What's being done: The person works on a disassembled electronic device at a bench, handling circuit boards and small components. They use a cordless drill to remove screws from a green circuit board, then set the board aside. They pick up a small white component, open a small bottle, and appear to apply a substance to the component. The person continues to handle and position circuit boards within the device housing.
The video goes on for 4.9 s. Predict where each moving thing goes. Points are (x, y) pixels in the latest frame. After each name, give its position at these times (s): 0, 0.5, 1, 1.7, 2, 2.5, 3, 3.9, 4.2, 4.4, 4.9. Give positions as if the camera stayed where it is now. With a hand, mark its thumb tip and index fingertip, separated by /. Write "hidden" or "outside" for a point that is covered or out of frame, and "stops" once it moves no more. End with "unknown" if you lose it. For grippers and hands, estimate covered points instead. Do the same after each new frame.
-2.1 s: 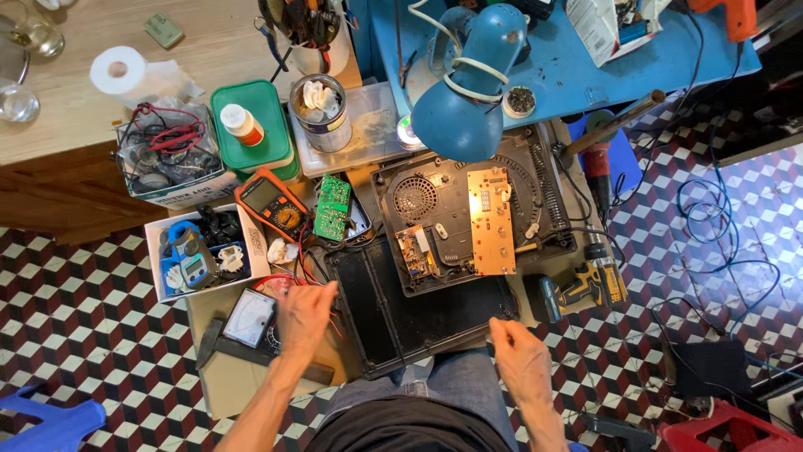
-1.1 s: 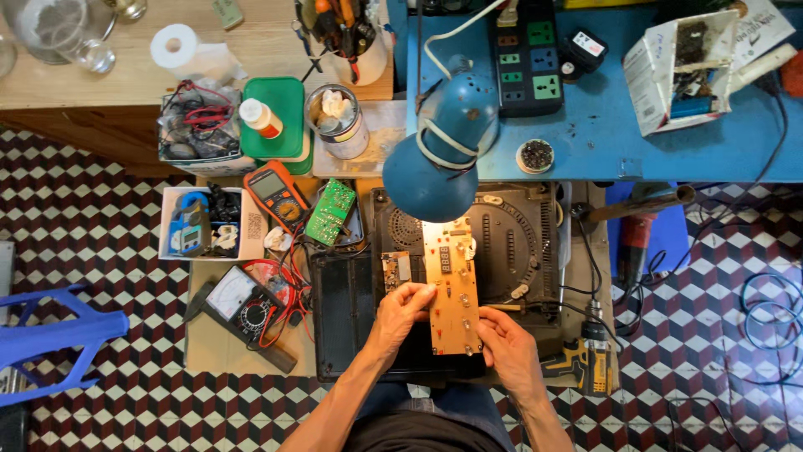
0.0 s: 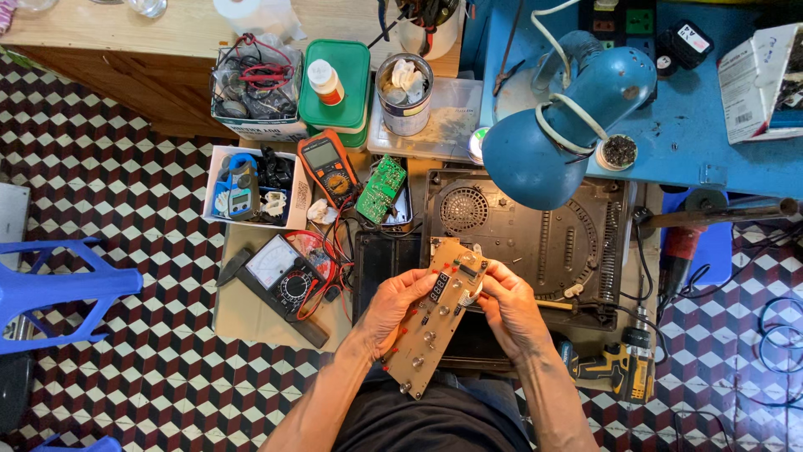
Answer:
long tan and green circuit board with digit display: (434, 316) (432, 300) (440, 299) (442, 309) (439, 320) (442, 322) (483, 322) (474, 343) (496, 349) (510, 350) (501, 340)
left hand: (431, 277)/(441, 276) (425, 269)/(433, 268) (438, 266)/(444, 266) (438, 275)/(443, 272) (435, 280)/(443, 278) (441, 296)/(452, 273) (494, 323)/(498, 301) (476, 346)/(486, 327) (492, 346)/(502, 327) (499, 343)/(511, 325) (496, 340)/(506, 323)
right hand: (481, 274)/(474, 263) (481, 264)/(487, 251) (488, 249)/(493, 246) (486, 258)/(493, 254) (483, 263)/(488, 260) (488, 269)/(492, 265) (515, 312)/(526, 295) (499, 339)/(506, 324) (505, 344)/(515, 327) (531, 342)/(534, 328) (516, 336)/(510, 332)

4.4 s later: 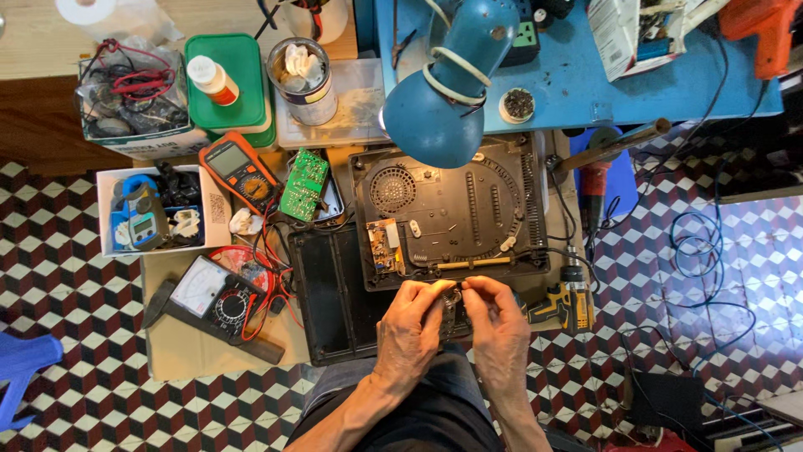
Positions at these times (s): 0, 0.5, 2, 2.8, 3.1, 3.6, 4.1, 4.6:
long tan and green circuit board with digit display: (449, 305) (439, 299) (423, 296) (397, 279) (407, 281) (420, 274) (418, 283) (413, 282)
left hand: (440, 303)/(447, 283) (436, 300)/(442, 282) (366, 263)/(371, 249) (336, 264)/(338, 249) (344, 268)/(347, 253) (348, 258)/(355, 251) (349, 261)/(358, 260) (345, 263)/(353, 263)
right hand: (469, 294)/(469, 281) (456, 294)/(451, 292) (524, 287)/(508, 289) (474, 290)/(469, 308) (473, 293)/(464, 293) (486, 289)/(479, 282) (488, 284)/(482, 290) (483, 280)/(478, 291)

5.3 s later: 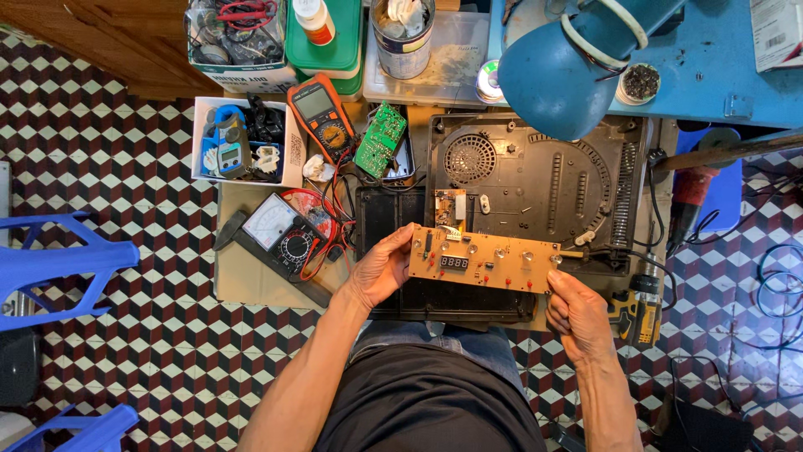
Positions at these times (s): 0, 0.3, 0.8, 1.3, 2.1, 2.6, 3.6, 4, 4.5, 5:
long tan and green circuit board with digit display: (483, 260) (482, 258) (482, 258) (437, 229) (437, 229) (437, 229) (440, 236) (440, 235) (440, 230) (418, 225)
left hand: (407, 226)/(420, 227) (406, 226)/(418, 224) (399, 229)/(410, 235) (366, 254)/(368, 249) (378, 251)/(389, 241) (382, 252)/(397, 247) (499, 257)/(493, 248) (498, 254)/(492, 247) (490, 244)/(483, 242) (381, 199)/(387, 196)
right hand: (555, 275)/(549, 287) (553, 274)/(544, 284) (548, 277)/(541, 285) (516, 225)/(514, 226) (443, 233)/(416, 233) (441, 250)/(431, 242) (530, 278)/(519, 271) (533, 261)/(523, 258) (518, 244)/(505, 245) (419, 206)/(409, 206)

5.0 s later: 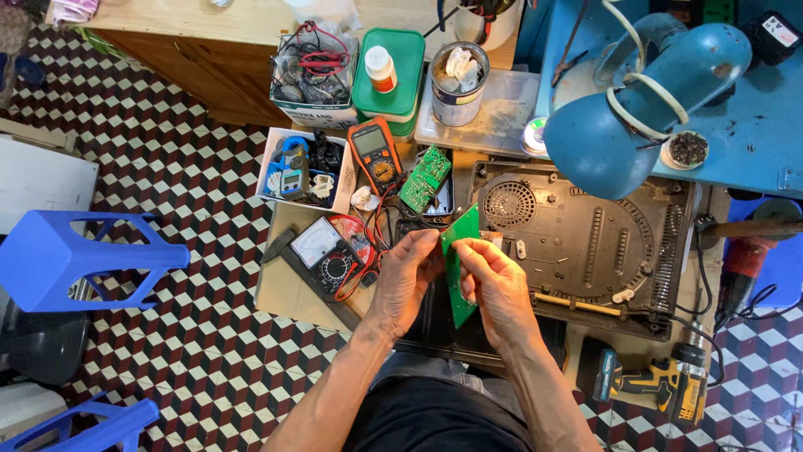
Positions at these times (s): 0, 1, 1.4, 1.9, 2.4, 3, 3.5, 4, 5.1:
long tan and green circuit board with digit display: (460, 266) (497, 298) (490, 307) (477, 302) (464, 295) stops
yellow and black cordless drill: (665, 384) (665, 384) (665, 384) (665, 384) (665, 384) (665, 384) (665, 444) outside (566, 349)
left hand: (429, 238)/(435, 236) (483, 271)/(488, 269) (482, 280)/(487, 276) (461, 266)/(470, 266) (439, 256)/(449, 258) (443, 256)/(453, 257) (455, 248)/(469, 250) (461, 241)/(480, 243) (448, 246)/(464, 249)
right hand: (465, 249)/(455, 247) (502, 272)/(497, 269) (499, 281)/(493, 282) (520, 274)/(511, 273) (599, 265)/(596, 259) (664, 415)/(653, 415) (638, 411)/(635, 411) outside/(659, 451) (538, 338)/(543, 318)

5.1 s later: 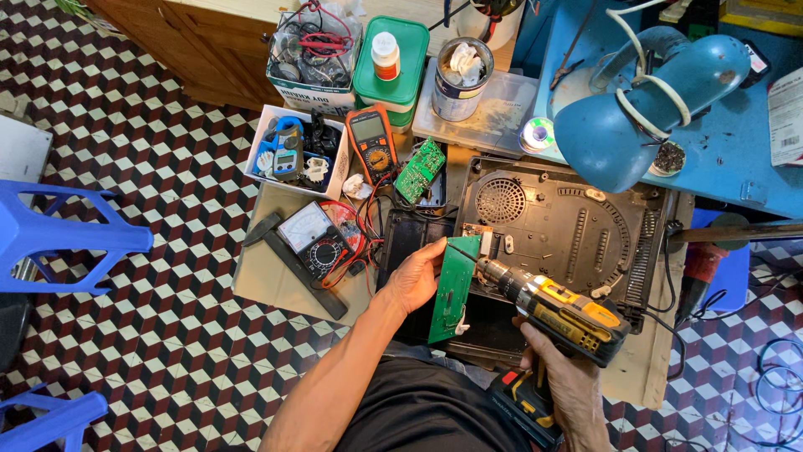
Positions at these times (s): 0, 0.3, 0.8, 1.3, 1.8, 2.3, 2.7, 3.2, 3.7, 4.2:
long tan and green circuit board with digit display: (454, 288) (453, 289) (451, 288) (455, 293) (533, 315) (536, 308) (552, 310) (531, 305) (545, 309) (549, 306)
yellow and black cordless drill: (560, 336) (561, 338) (564, 336) (568, 338) (659, 390) (684, 364) (689, 399) (688, 392) (688, 373) (703, 384)
left hand: (442, 240)/(456, 244) (441, 239)/(456, 244) (440, 245)/(450, 243) (447, 245)/(460, 250) (544, 245)/(536, 265) (546, 251)/(552, 250) (579, 278)/(564, 265) (559, 281)/(557, 277) (559, 271)/(557, 269) (573, 258)/(561, 219)
right hand: (529, 328)/(533, 310) (531, 329)/(534, 310) (530, 329)/(531, 323) (536, 331)/(534, 335) (608, 370)/(616, 361) (624, 350)/(632, 344) (639, 382)/(654, 376) (631, 380)/(643, 372) (625, 364)/(635, 356) (633, 371)/(644, 363)

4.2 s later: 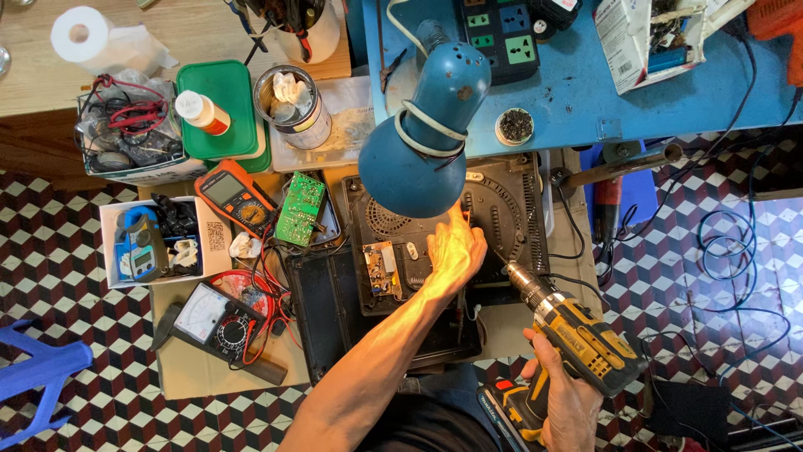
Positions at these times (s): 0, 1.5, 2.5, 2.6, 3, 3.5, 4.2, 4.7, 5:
long tan and green circuit board with digit display: (463, 289) (426, 293) (430, 296) (431, 296) (439, 294) (447, 293) (422, 292) (396, 298) (415, 287)
yellow and black cordless drill: (570, 355) (572, 350) (589, 343) (590, 342) (581, 334) (604, 377) (582, 369) (565, 304) (569, 309)
left hand: (469, 235)/(449, 200) (451, 262)/(455, 235) (455, 255)/(461, 240) (456, 255)/(460, 241) (458, 254)/(462, 232) (460, 252)/(464, 235) (424, 233)/(425, 220) (368, 241)/(369, 225) (379, 231)/(381, 213)
right hand: (538, 337)/(548, 323) (540, 332)/(545, 319) (558, 329)/(557, 314) (556, 328)/(558, 316) (549, 324)/(551, 308) (586, 364)/(587, 347) (593, 345)/(578, 334) (548, 308)/(558, 300) (475, 355)/(495, 305)

